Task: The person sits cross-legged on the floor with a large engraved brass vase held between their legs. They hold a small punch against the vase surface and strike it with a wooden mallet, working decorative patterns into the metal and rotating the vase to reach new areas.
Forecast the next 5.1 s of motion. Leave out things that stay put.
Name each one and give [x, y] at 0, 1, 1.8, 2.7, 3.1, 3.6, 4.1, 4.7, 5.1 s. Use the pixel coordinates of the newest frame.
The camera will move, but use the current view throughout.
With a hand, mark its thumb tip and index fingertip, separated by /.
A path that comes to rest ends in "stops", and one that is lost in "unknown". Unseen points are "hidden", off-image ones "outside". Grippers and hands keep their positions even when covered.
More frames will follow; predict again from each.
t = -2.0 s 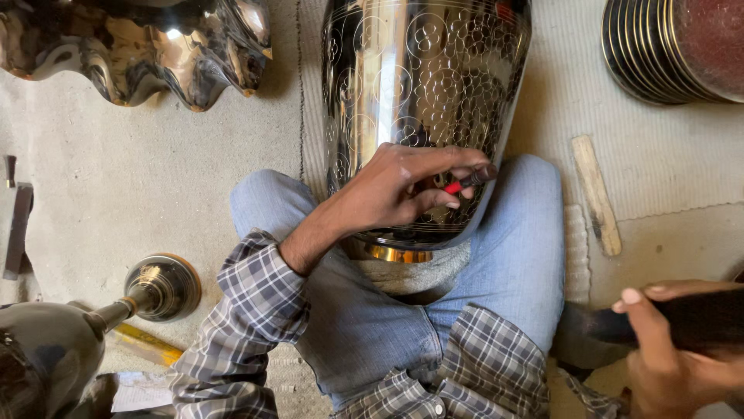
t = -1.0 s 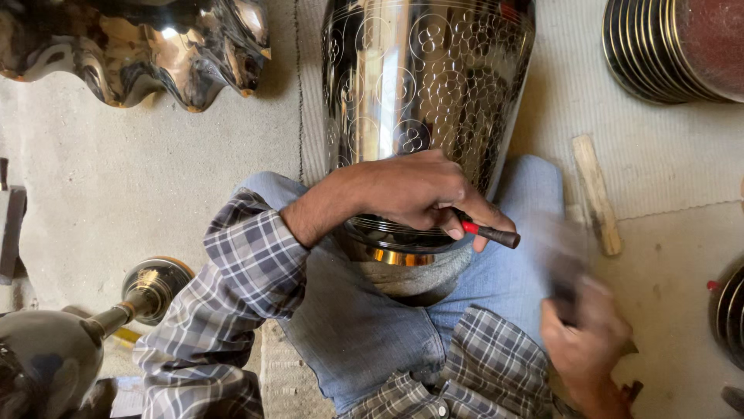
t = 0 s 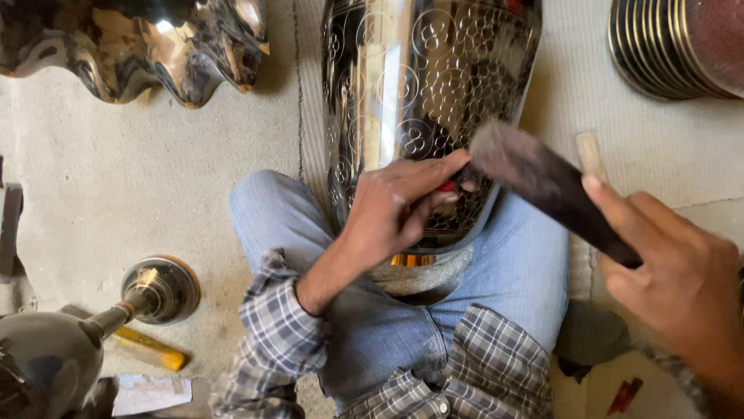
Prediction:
small metal punch with red band: [458, 179] [373, 182] [474, 197] [434, 181] [458, 191] [487, 216] [486, 237] [446, 189] [407, 191]
dark wooden mallet: [549, 186] [486, 174] [578, 214] [557, 175] [587, 181] [589, 232] [566, 262] [692, 183] [508, 171]
left hand: [442, 189]/[470, 155] [405, 191]/[378, 165] [448, 207]/[486, 185] [437, 197]/[436, 159] [447, 204]/[466, 172] [460, 220]/[497, 204] [450, 231]/[502, 222] [429, 205]/[451, 167] [421, 198]/[410, 165]
right hand: [597, 250]/[615, 180] [567, 234]/[544, 156] [580, 269]/[609, 227] [598, 240]/[614, 182] [582, 246]/[605, 181] [562, 277]/[611, 231] [552, 288]/[585, 269] [591, 244]/[619, 221] [582, 221]/[552, 139]

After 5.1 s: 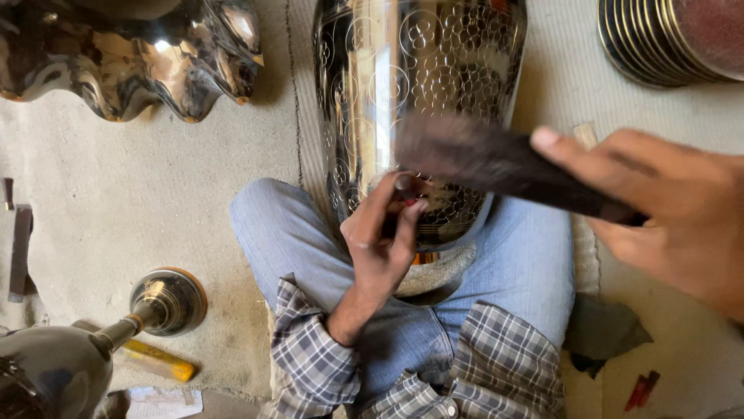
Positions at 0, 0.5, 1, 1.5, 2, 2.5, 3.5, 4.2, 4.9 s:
small metal punch with red band: [406, 191] [430, 190] [454, 189] [436, 194] [407, 199] [413, 196] [386, 198] [420, 189] [444, 199]
dark wooden mallet: [506, 165] [479, 184] [619, 146] [561, 166] [506, 172] [582, 113] [494, 209] [539, 209] [540, 210]
left hand: [420, 197]/[407, 165] [412, 205]/[384, 182] [444, 208]/[462, 171] [432, 206]/[437, 173] [421, 206]/[405, 175] [426, 207]/[413, 181] [407, 210]/[390, 183] [421, 202]/[422, 172] [408, 206]/[454, 181]
right hand: [583, 211]/[546, 130] [590, 209]/[504, 167] [620, 215]/[632, 160] [602, 220]/[616, 135] [583, 220]/[528, 155] [600, 206]/[579, 119] [581, 250]/[540, 189] [536, 278]/[583, 233] [531, 285]/[566, 227]

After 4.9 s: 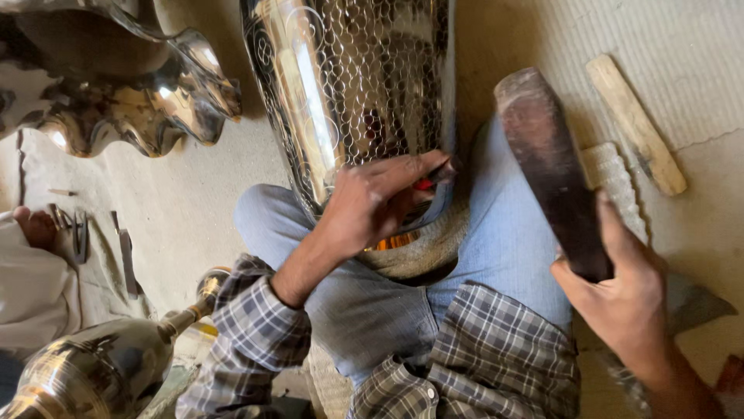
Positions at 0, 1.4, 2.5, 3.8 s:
small metal punch with red band: [435, 177] [438, 170] [432, 171] [252, 190]
dark wooden mallet: [552, 172] [531, 214] [691, 129] [599, 229]
left hand: [403, 190]/[438, 158] [419, 186]/[446, 162] [421, 187]/[433, 154] [265, 178]/[227, 167]
right hand: [554, 257]/[581, 188] [538, 277]/[572, 222] [591, 214]/[622, 185] [622, 295]/[683, 262]

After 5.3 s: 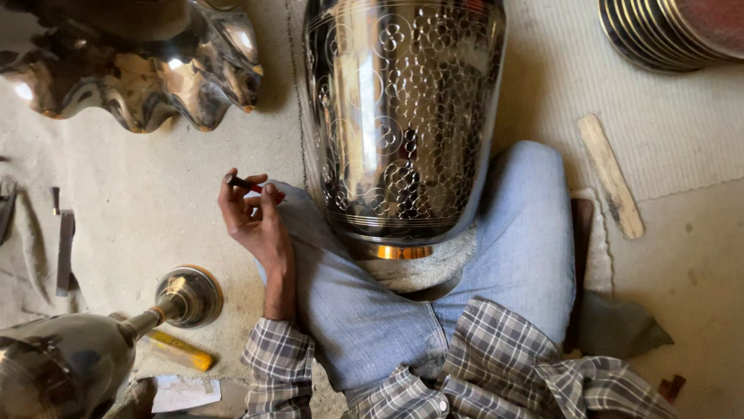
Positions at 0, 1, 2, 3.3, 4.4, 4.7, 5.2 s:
large engraved brass vase: [403, 116] [404, 111] [410, 162] stops
small metal punch with red band: [248, 186] [298, 148] [312, 206] [471, 216] [497, 249] [498, 254] [509, 235]
dark wooden mallet: [580, 258] [580, 258] [580, 258] [702, 277] [667, 332] [632, 313] [612, 277]
left hand: [266, 173]/[224, 154] [302, 146]/[302, 108] [318, 214]/[315, 194] [467, 236]/[482, 201] [474, 255]/[515, 243] [475, 259]/[517, 255] [479, 249]/[523, 237]
right hand: [585, 307]/[644, 286] [495, 113]/[523, 63] [518, 186]/[542, 147] [626, 319]/[659, 273] [593, 300]/[651, 300] [582, 290]/[632, 288] [568, 284]/[630, 266]

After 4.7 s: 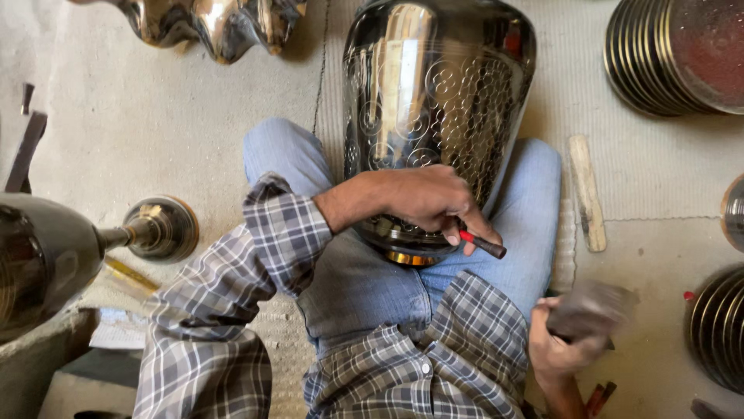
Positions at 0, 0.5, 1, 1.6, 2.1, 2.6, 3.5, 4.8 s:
small metal punch with red band: [481, 243] [495, 225] [488, 235] [492, 245] [497, 238] [463, 206] hidden hidden
dark wooden mallet: [588, 313] [576, 281] [607, 300] [626, 350] [568, 280] [539, 203] [472, 188] [471, 168]
left hand: [459, 245]/[498, 246] [465, 235]/[507, 229] [464, 235]/[508, 237] [465, 245]/[519, 249] [472, 235]/[514, 237] [453, 212]/[471, 190] [429, 210]/[410, 193] [433, 208]/[429, 191]
right hand: [545, 294]/[590, 293] [533, 287]/[591, 274] [559, 299]/[642, 305] [578, 306]/[615, 316] [569, 293]/[610, 289] [561, 256]/[596, 209] [577, 225]/[511, 161] [562, 212]/[524, 144]

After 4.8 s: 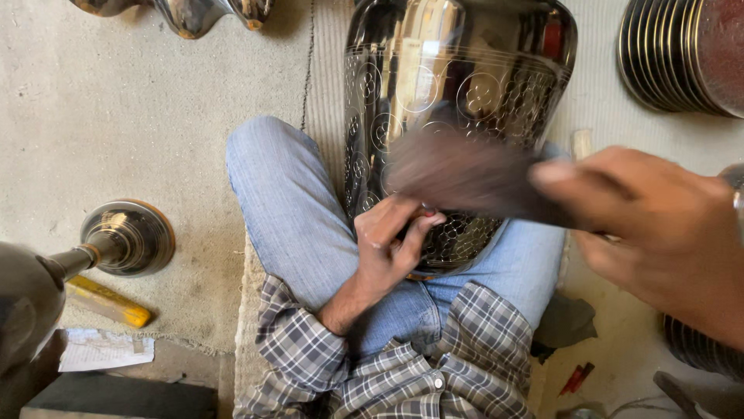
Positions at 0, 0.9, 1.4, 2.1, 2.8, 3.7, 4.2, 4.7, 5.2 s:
small metal punch with red band: hidden [393, 206] [413, 201] [442, 192] [478, 224] [490, 215] [486, 225] [459, 197] [417, 191]
dark wooden mallet: [488, 180] [471, 166] [483, 186] [528, 190] [626, 242] [610, 260] [582, 254] [619, 179] [484, 164]
left hand: [437, 212]/[435, 196] [420, 212]/[388, 194] [431, 209]/[426, 187] [444, 212]/[448, 175] [445, 222]/[484, 210] [463, 219]/[506, 208] [456, 217]/[496, 218] [441, 208]/[462, 183] [428, 202]/[416, 166]
right hand: [573, 222]/[552, 161] [586, 194]/[506, 142] [590, 219]/[523, 151] [585, 252]/[565, 184] [566, 274]/[614, 238] [532, 294]/[558, 284] [555, 275]/[597, 251] [570, 232]/[592, 197] [571, 210]/[536, 137]

